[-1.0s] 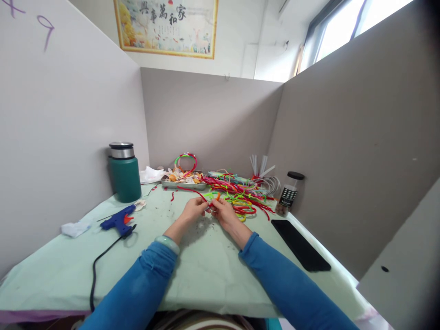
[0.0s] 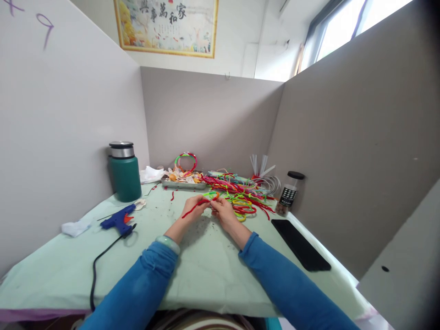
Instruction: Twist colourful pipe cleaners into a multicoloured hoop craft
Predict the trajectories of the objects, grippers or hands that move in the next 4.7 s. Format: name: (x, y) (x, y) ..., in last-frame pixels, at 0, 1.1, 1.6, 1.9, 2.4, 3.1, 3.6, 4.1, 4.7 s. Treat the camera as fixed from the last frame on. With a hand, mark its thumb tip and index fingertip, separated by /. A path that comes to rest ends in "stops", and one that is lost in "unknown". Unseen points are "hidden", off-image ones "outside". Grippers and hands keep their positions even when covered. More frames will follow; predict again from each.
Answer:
red pipe cleaner: (195, 206) (202, 225) (215, 222) (214, 222) (206, 216) (209, 203) (211, 201) (208, 196) (200, 200)
right hand: (210, 201)/(213, 201) (207, 202)/(210, 211) (209, 202)/(209, 209) (208, 203)/(209, 210) (208, 203)/(209, 208) (210, 201)/(211, 206) stops

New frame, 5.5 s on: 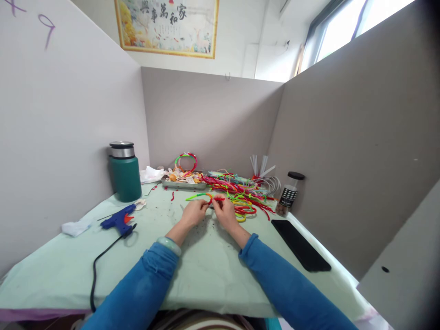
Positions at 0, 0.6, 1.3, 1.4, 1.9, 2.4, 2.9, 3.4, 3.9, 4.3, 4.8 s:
red pipe cleaner: (215, 199) (214, 205) (208, 216) (208, 215) (207, 213) (202, 194) (205, 193) (203, 193) (214, 196) (216, 203) (217, 204)
left hand: (207, 205)/(210, 207) (205, 199)/(207, 200) (203, 201)/(205, 201) (203, 201)/(204, 200) (207, 203)/(209, 199) (206, 204)/(208, 196) (207, 208)/(211, 196) (209, 207)/(210, 208) (208, 204)/(210, 207) (206, 201)/(208, 203) (208, 202)/(207, 202)

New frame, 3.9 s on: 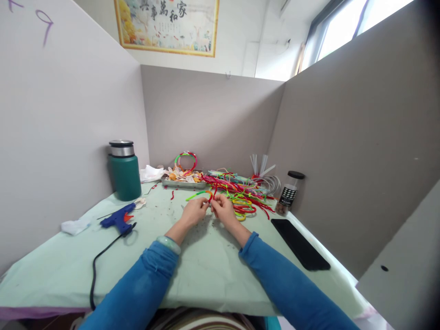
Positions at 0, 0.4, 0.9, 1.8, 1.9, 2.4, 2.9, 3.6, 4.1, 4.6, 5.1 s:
red pipe cleaner: (214, 195) (216, 202) (217, 204) (210, 214) (211, 215) (212, 216) (211, 217) (211, 212) (211, 213) (209, 203) (209, 191)
right hand: (212, 200)/(213, 203) (211, 204)/(210, 203) (211, 206)/(209, 204) (219, 194)/(215, 197) (218, 194)/(214, 197) (212, 200)/(210, 204) (211, 200)/(210, 205) (211, 200)/(210, 203) (210, 200)/(213, 214) (210, 202)/(210, 207) (213, 199)/(213, 199)

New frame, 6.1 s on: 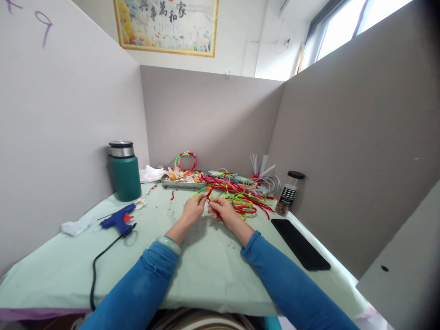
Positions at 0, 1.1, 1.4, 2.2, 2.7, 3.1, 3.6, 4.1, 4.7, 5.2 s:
multicoloured pipe cleaner hoop: (206, 190) (208, 191) (209, 191) (208, 195) (208, 192) (210, 194) (213, 194) (212, 196) (209, 196) (208, 194)
red pipe cleaner: (212, 207) (210, 196) (211, 201) (214, 211) (213, 211) (212, 206) (208, 193) (209, 193) (211, 193) (211, 199)
right hand: (209, 203)/(210, 204) (213, 198)/(213, 202) (209, 203)/(211, 206) (212, 198)/(212, 202) (211, 199)/(212, 202) (211, 199)/(214, 202) (214, 197)/(215, 198) (214, 198)/(216, 200) (215, 195)/(215, 200) (210, 202)/(212, 200)

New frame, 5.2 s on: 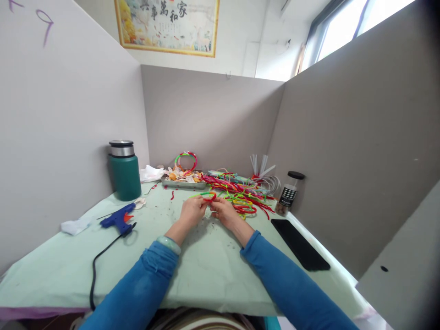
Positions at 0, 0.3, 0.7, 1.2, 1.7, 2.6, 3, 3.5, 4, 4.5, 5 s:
red pipe cleaner: (211, 199) (208, 206) (209, 212) (210, 212) (210, 202) (212, 199) (206, 194) (212, 195) (212, 200) (210, 208) (211, 207)

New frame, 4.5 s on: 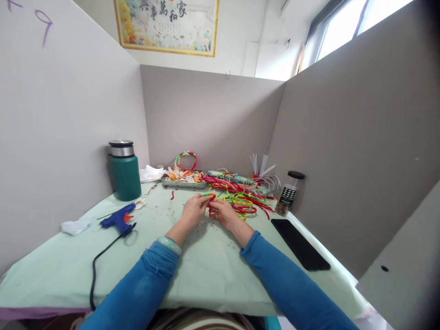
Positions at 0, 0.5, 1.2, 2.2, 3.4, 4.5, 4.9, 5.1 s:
red pipe cleaner: (210, 208) (211, 207) (209, 203) (209, 194) (214, 202) stops

